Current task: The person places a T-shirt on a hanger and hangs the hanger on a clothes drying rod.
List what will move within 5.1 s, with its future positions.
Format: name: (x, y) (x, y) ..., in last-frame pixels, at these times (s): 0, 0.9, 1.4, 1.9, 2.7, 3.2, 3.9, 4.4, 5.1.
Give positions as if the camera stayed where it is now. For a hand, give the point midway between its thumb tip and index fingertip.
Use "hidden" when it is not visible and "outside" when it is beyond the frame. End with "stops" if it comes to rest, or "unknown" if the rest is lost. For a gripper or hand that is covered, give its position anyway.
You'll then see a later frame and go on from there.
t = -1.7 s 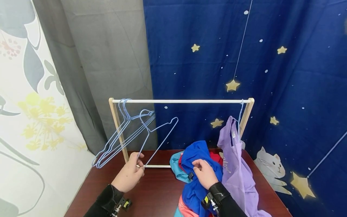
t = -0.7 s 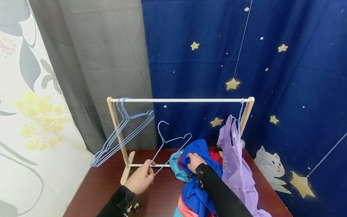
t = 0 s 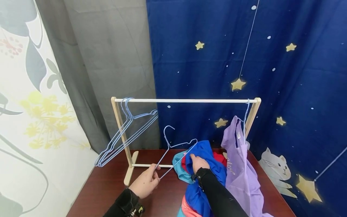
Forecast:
light blue wire hanger: (171, 148) (170, 151) (171, 152) (173, 153) (178, 154) (180, 154) (180, 151) (182, 151) (185, 150)
left hand: (162, 174) (161, 178) (160, 179) (161, 182) (167, 181) (170, 181) (172, 180) (175, 179) (180, 177)
right hand: (194, 157) (206, 153) (211, 149) (212, 146) (205, 145) (202, 147) (201, 144) (197, 144) (192, 145)

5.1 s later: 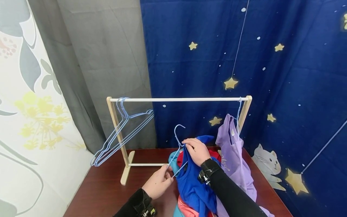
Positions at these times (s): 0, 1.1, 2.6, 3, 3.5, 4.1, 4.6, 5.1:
light blue wire hanger: (181, 148) (188, 142) (200, 138) (202, 138) (201, 139) (198, 141) (193, 141) (190, 142)
left hand: (176, 174) (177, 169) (175, 186) (171, 186) (167, 185) (173, 175) (181, 173) (183, 169)
right hand: (187, 143) (189, 144) (200, 140) (202, 140) (202, 141) (199, 144) (194, 145) (192, 146)

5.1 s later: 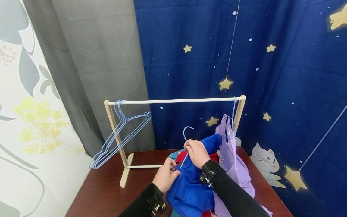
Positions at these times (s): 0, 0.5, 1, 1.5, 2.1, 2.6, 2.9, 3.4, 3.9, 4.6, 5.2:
light blue wire hanger: (187, 142) (191, 141) (191, 141) (191, 145) (190, 148) (192, 147) (190, 142) (196, 129) (207, 115) (219, 116) (221, 117)
royal blue T-shirt: (191, 182) (191, 182) (192, 181) (192, 180) (194, 181) (192, 182) (191, 181) (197, 175) (204, 168) (212, 167) (213, 171)
left hand: (180, 169) (182, 173) (178, 177) (177, 178) (177, 182) (177, 179) (177, 176) (188, 177) (203, 163) (223, 159) (221, 160)
right hand: (189, 146) (191, 144) (194, 139) (206, 138) (213, 135) (208, 138) (195, 142) (199, 130) (208, 113) (221, 116) (225, 120)

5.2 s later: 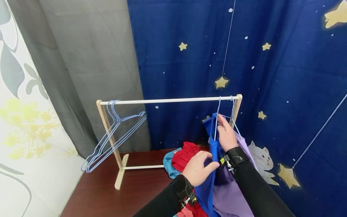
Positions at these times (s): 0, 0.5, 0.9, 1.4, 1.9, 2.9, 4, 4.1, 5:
royal blue T-shirt: (210, 171) (211, 159) stops
left hand: (218, 160) (194, 163) (171, 166) (143, 166) (117, 155) (102, 151) (122, 153) (121, 152) (119, 157)
right hand: (222, 120) (216, 123) (196, 138) (189, 154) (191, 162) (193, 167) (191, 170) stops

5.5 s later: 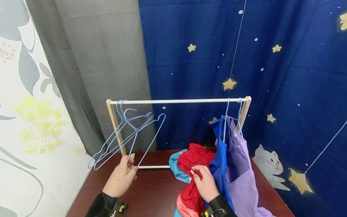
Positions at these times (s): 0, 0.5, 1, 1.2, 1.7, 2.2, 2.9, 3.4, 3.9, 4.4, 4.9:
light blue wire hanger: (137, 131) (154, 139) (161, 145) (163, 148) (164, 151) (163, 152) (164, 152) (165, 154) (166, 156) (167, 159) (169, 159)
red T-shirt: (192, 175) (192, 175) (192, 175) (192, 175) (193, 160) (189, 162) (182, 171) (184, 173) (185, 176) stops
left hand: (138, 165) (150, 171) (156, 175) (157, 178) (158, 181) (157, 182) (158, 183) (158, 185) (158, 188) (157, 192) (159, 191)
right hand: (196, 171) (185, 162) (184, 163) (182, 165) (183, 167) (188, 158) (197, 151) (202, 149) (205, 147) stops

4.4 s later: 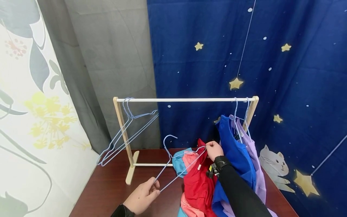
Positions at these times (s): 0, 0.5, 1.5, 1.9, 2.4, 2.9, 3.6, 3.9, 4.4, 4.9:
light blue wire hanger: (172, 158) (174, 158) (178, 157) (179, 157) (179, 155) (180, 154) (180, 153) (180, 152) stops
left hand: (162, 190) (164, 189) (168, 189) (169, 188) (170, 188) (172, 187) (173, 186) (173, 185) (175, 184) (177, 184)
right hand: (210, 146) (208, 146) (203, 145) (200, 145) (200, 147) (197, 147) (196, 147) (194, 146) (191, 147) (187, 149)

